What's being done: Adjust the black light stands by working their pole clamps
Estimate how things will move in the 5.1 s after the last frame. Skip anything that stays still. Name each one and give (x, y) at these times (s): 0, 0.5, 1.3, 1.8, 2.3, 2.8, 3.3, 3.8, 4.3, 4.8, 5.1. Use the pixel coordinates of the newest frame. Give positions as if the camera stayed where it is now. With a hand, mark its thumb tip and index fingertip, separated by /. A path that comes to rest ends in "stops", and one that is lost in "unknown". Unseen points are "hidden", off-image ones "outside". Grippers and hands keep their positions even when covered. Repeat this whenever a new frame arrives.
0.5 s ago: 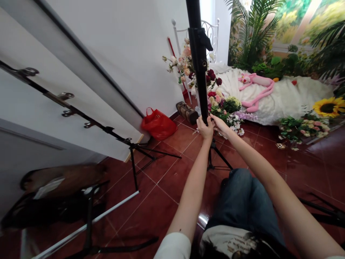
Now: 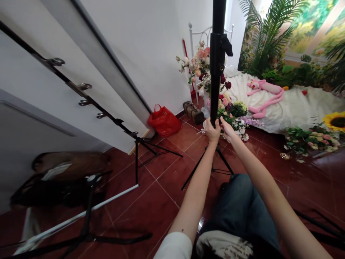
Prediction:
black light stand with lever clamps: (213, 114) (209, 119) (208, 114) (217, 122) outside stops
black light stand with knob clamps: (323, 230) (323, 230) (323, 230) (323, 230) (323, 230) (323, 230) outside outside outside outside outside
left hand: (216, 119)/(213, 118) (217, 119)/(214, 118) (217, 119)/(213, 118) (218, 120)/(211, 117) (252, 155)/(247, 148) outside outside outside outside outside outside
right hand: (219, 115)/(218, 124) (217, 118)/(219, 122) (221, 117)/(214, 120) (235, 139)/(229, 137) (344, 238)/(329, 226) outside outside outside outside outside outside

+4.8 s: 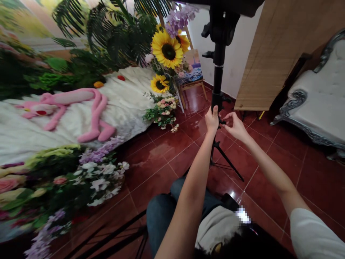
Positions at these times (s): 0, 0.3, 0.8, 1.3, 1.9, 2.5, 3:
right hand: (221, 123)/(226, 119) (208, 105)/(213, 101) (207, 90)/(210, 95) (209, 51)/(206, 64) (224, 119)/(224, 116) (224, 127)/(221, 124) (224, 118)/(227, 118)

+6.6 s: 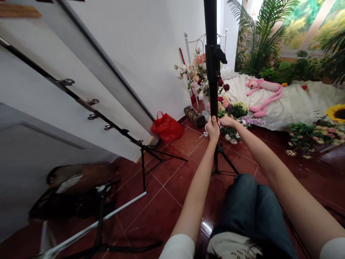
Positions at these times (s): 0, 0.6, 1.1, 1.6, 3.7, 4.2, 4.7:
black light stand with lever clamps: (214, 110) (213, 112) (214, 112) (214, 112) (216, 118) (215, 122) (215, 124)
left hand: (213, 116)/(218, 121) (211, 116)/(218, 120) (212, 116)/(218, 121) (212, 116)/(218, 121) (223, 124)/(217, 124) stops

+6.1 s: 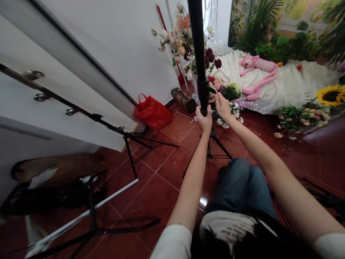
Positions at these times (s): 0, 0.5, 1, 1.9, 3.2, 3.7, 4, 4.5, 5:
black light stand with lever clamps: (204, 104) (203, 101) (202, 102) (202, 108) outside stops
black light stand with knob clamps: (323, 201) (323, 201) (323, 201) (323, 201) outside outside outside outside outside
left hand: (208, 104)/(205, 108) (207, 105)/(205, 107) (208, 105)/(205, 107) (211, 105)/(206, 108) outside outside outside outside outside
right hand: (212, 92)/(208, 97) (212, 86)/(204, 92) (210, 88)/(210, 100) (218, 110)/(215, 120) outside outside outside outside outside

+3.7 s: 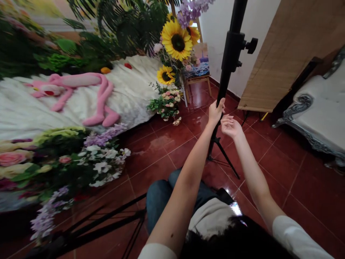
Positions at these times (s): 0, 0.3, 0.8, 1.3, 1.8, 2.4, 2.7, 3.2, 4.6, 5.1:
black light stand with knob clamps: (222, 96) (221, 95) (222, 96) (221, 95) (223, 95) (220, 106) stops
left hand: (223, 97)/(223, 108) (223, 97)/(223, 108) (222, 98)/(223, 108) (224, 98)/(223, 108) (223, 98)/(223, 108) (227, 111)/(221, 105) (225, 111)/(221, 105) (227, 109)/(223, 108) stops
right hand: (224, 117)/(229, 118) (224, 119)/(233, 119) (223, 120)/(223, 123) (223, 117)/(227, 117) (215, 60)/(220, 61) (212, 98)/(216, 97) (212, 101)/(215, 99) (220, 103)/(224, 101) (224, 121)/(229, 124) (228, 114)/(228, 126)

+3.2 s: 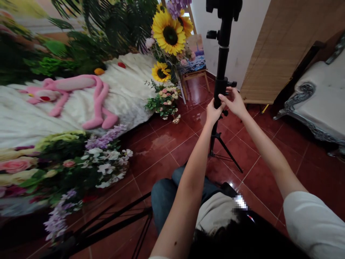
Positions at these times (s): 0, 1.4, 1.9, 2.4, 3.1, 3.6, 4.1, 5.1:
black light stand with knob clamps: (218, 99) (218, 98) (219, 98) (218, 97) (219, 97) (219, 98) (219, 97) (195, 150)
left hand: (226, 102)/(222, 101) (225, 101)/(222, 103) (225, 101)/(222, 103) (225, 100)/(221, 103) (225, 101)/(222, 103) (225, 101)/(222, 102) (225, 101)/(221, 103) outside
right hand: (218, 96)/(222, 93) (223, 114)/(228, 117) (227, 107)/(228, 120) (226, 119)/(231, 128) (225, 108)/(225, 119) (222, 111)/(227, 118) (227, 106)/(225, 122) unknown

